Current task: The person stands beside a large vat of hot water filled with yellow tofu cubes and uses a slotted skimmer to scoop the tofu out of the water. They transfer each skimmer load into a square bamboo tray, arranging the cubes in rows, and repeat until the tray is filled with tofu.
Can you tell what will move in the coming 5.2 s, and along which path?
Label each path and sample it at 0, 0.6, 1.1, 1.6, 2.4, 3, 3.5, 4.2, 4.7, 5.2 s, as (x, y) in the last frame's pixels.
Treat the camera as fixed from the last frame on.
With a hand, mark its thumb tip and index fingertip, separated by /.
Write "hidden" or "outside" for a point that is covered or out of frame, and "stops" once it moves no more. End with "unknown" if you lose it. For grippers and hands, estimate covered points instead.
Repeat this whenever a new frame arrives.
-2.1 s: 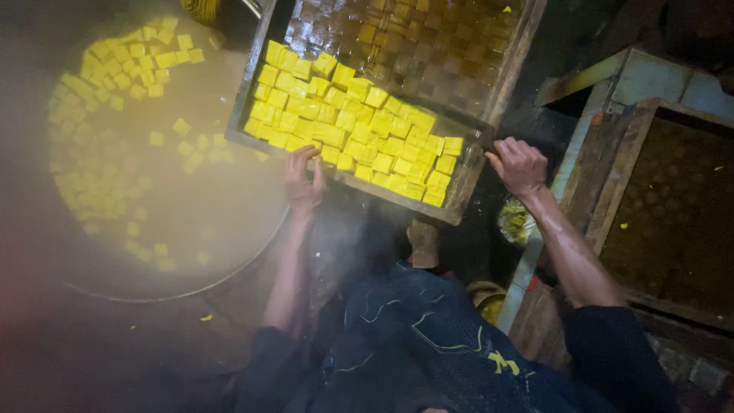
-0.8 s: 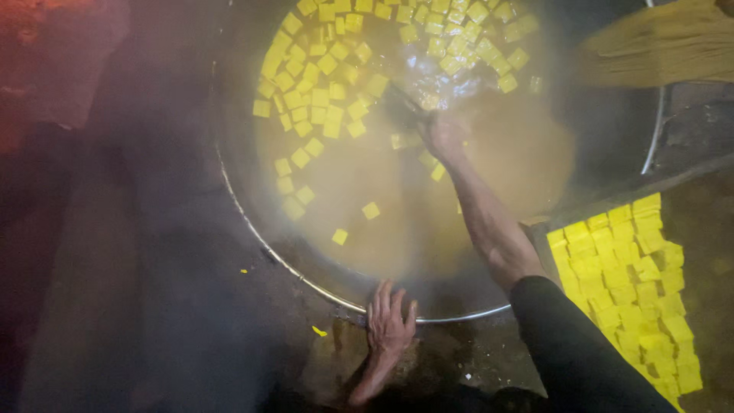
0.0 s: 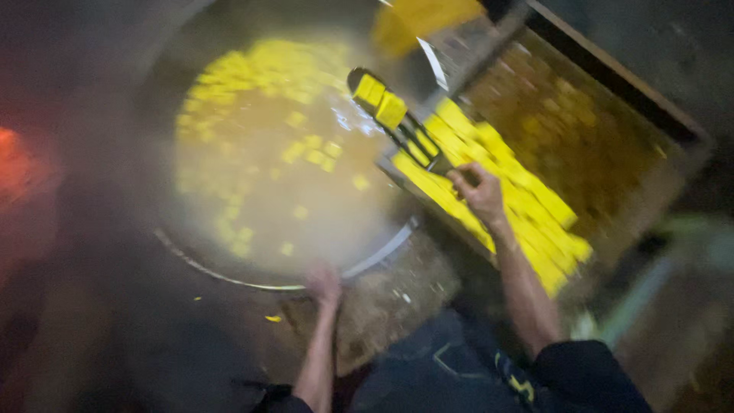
long dark slotted skimmer: (401, 124) (658, 266) (651, 263) (503, 212) (311, 146) (278, 107) (318, 121) (301, 83) (366, 90) (544, 182)
scoop of yellow tofu cubes: (381, 101) (627, 226) hidden hidden hidden hidden hidden hidden hidden hidden
scoop of yellow tofu cubes: hidden hidden hidden hidden hidden hidden (323, 127) (299, 74) (363, 82) (547, 165)
left hand: (334, 259)/(325, 258) (442, 224)/(442, 213) (611, 240)/(627, 220) (560, 264)/(568, 244) (336, 253)/(322, 249) (345, 264)/(337, 260) (340, 266)/(332, 260) (341, 266)/(334, 260) (336, 255)/(319, 251) (374, 251)/(368, 244)
right hand: (452, 176)/(453, 175) (683, 318)/(695, 318) (663, 319)/(656, 326) outside (323, 165)/(331, 177) (290, 113)/(300, 113) (335, 151)/(347, 152) (310, 100)/(316, 108) (404, 135)/(405, 146) (572, 216)/(580, 217)

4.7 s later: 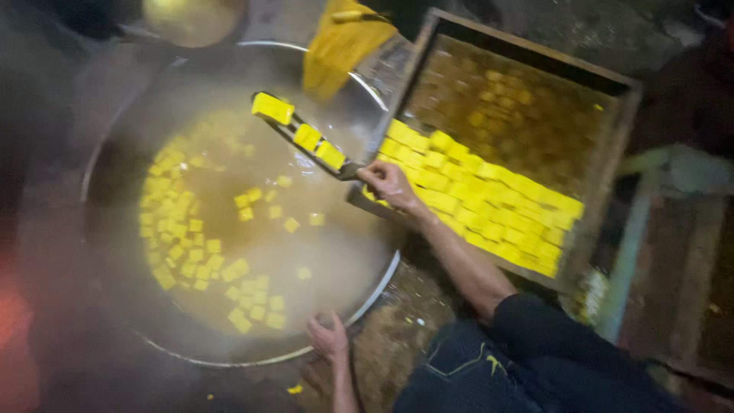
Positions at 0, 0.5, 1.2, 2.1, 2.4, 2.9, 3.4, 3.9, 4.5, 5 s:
long dark slotted skimmer: (307, 140) (506, 170) (476, 111) (458, 150) (310, 250) (271, 253) (238, 256) (230, 234) (498, 149) (542, 159)
scoop of yellow tofu cubes: (302, 133) (502, 155) (433, 128) hidden hidden hidden hidden hidden hidden hidden
scoop of yellow tofu cubes: hidden hidden hidden hidden hidden hidden hidden (217, 233) (488, 134) (488, 147)
left hand: (332, 307)/(314, 309) (369, 291)/(361, 286) (376, 259)/(367, 252) (401, 248)/(389, 230) (335, 313)/(315, 307) (341, 314)/(321, 308) (348, 314)/(330, 311) (342, 314)/(326, 310) (341, 256)/(331, 247) (501, 155)/(494, 131)
right hand: (358, 171)/(363, 180) (543, 194)/(550, 192) (502, 143)/(516, 139) (487, 208)/(492, 204) (357, 261)/(364, 252) (317, 262)/(328, 256) (256, 252)/(268, 246) (287, 242)/(293, 237) (533, 175)/(544, 170) (563, 198)/(577, 194)

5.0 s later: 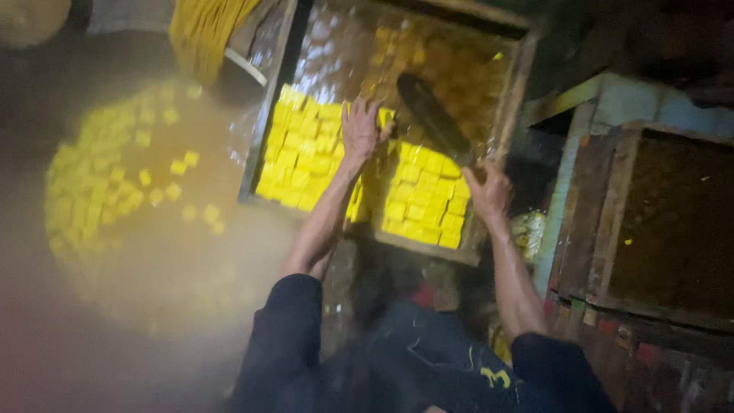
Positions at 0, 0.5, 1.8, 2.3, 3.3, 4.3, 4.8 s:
long dark slotted skimmer: (436, 120) (434, 120) (136, 207) (113, 133) (438, 115) (475, 143) (197, 242)
scoop of yellow tofu cubes: (373, 116) (354, 117) hidden hidden hidden hidden hidden
scoop of yellow tofu cubes: hidden hidden hidden (70, 103) (398, 125) (415, 137) hidden
left hand: (392, 121)/(380, 95) (349, 213)/(338, 192) (286, 303)/(265, 300) (280, 298)/(264, 301) (322, 219)/(315, 212) (318, 216)/(304, 202) (255, 295)/(233, 296)
right hand: (459, 162)/(475, 155) (461, 171)/(471, 168) (146, 217)/(164, 209) (164, 164)/(176, 154) (474, 144)/(491, 136) (508, 183)/(522, 177) (238, 248)/(255, 249)

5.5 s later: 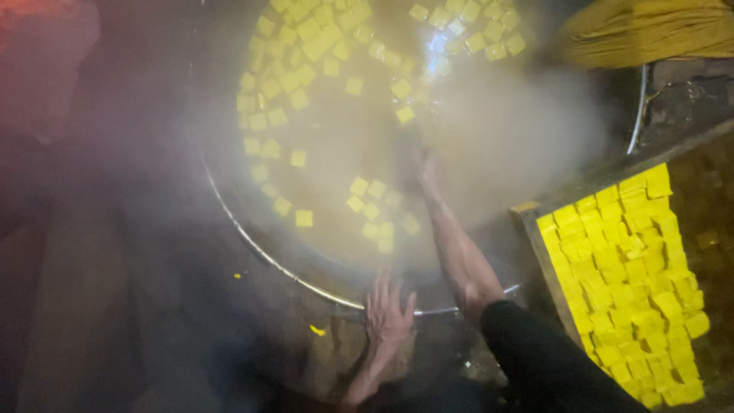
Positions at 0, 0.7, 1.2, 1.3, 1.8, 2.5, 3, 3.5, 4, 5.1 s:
long dark slotted skimmer: (407, 126) (478, 110) (491, 61) (486, 38) (590, 130) outside outside outside outside outside
scoop of yellow tofu cubes: hidden (482, 115) (496, 39) (490, 18) (609, 103) outside (733, 381) (724, 355) (723, 353) (716, 347)
left hand: (412, 295)/(396, 278) (412, 295)/(398, 281) (410, 295)/(395, 279) (408, 293)/(390, 280) (404, 280)/(389, 271) (498, 309)/(497, 297) (698, 365)/(711, 355) (733, 384)/outside (700, 384)/outside outside
right hand: (409, 137)/(422, 143) (469, 143)/(479, 153) (490, 90)/(494, 99) (484, 81)/(486, 88) (602, 217)/(595, 213) outside outside outside outside outside

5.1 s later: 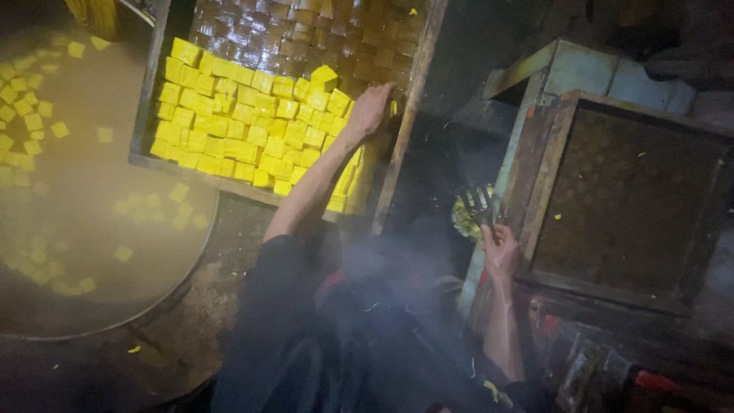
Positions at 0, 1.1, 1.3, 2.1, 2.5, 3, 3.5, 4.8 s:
long dark slotted skimmer: (476, 201) (480, 196) (474, 198) (470, 201) (465, 195) (394, 108) (307, 129) (100, 236)
scoop of yellow tofu cubes: (347, 103) (374, 105) (370, 104) (367, 104) (349, 103) (349, 103) (349, 103) hidden
left hand: (397, 102)/(406, 78) (376, 82)/(376, 64) (373, 108)/(382, 99) (375, 115)/(383, 94) (201, 159)/(204, 166) (153, 269)/(144, 273) (185, 255)/(167, 252) (181, 276)/(169, 275)
right hand: (482, 222)/(489, 221) (487, 233)/(493, 234) (482, 233)/(489, 235) (472, 227)/(477, 228) (463, 221)/(463, 223) (407, 178)/(408, 183) (336, 182)/(345, 182) (128, 243)/(156, 244)

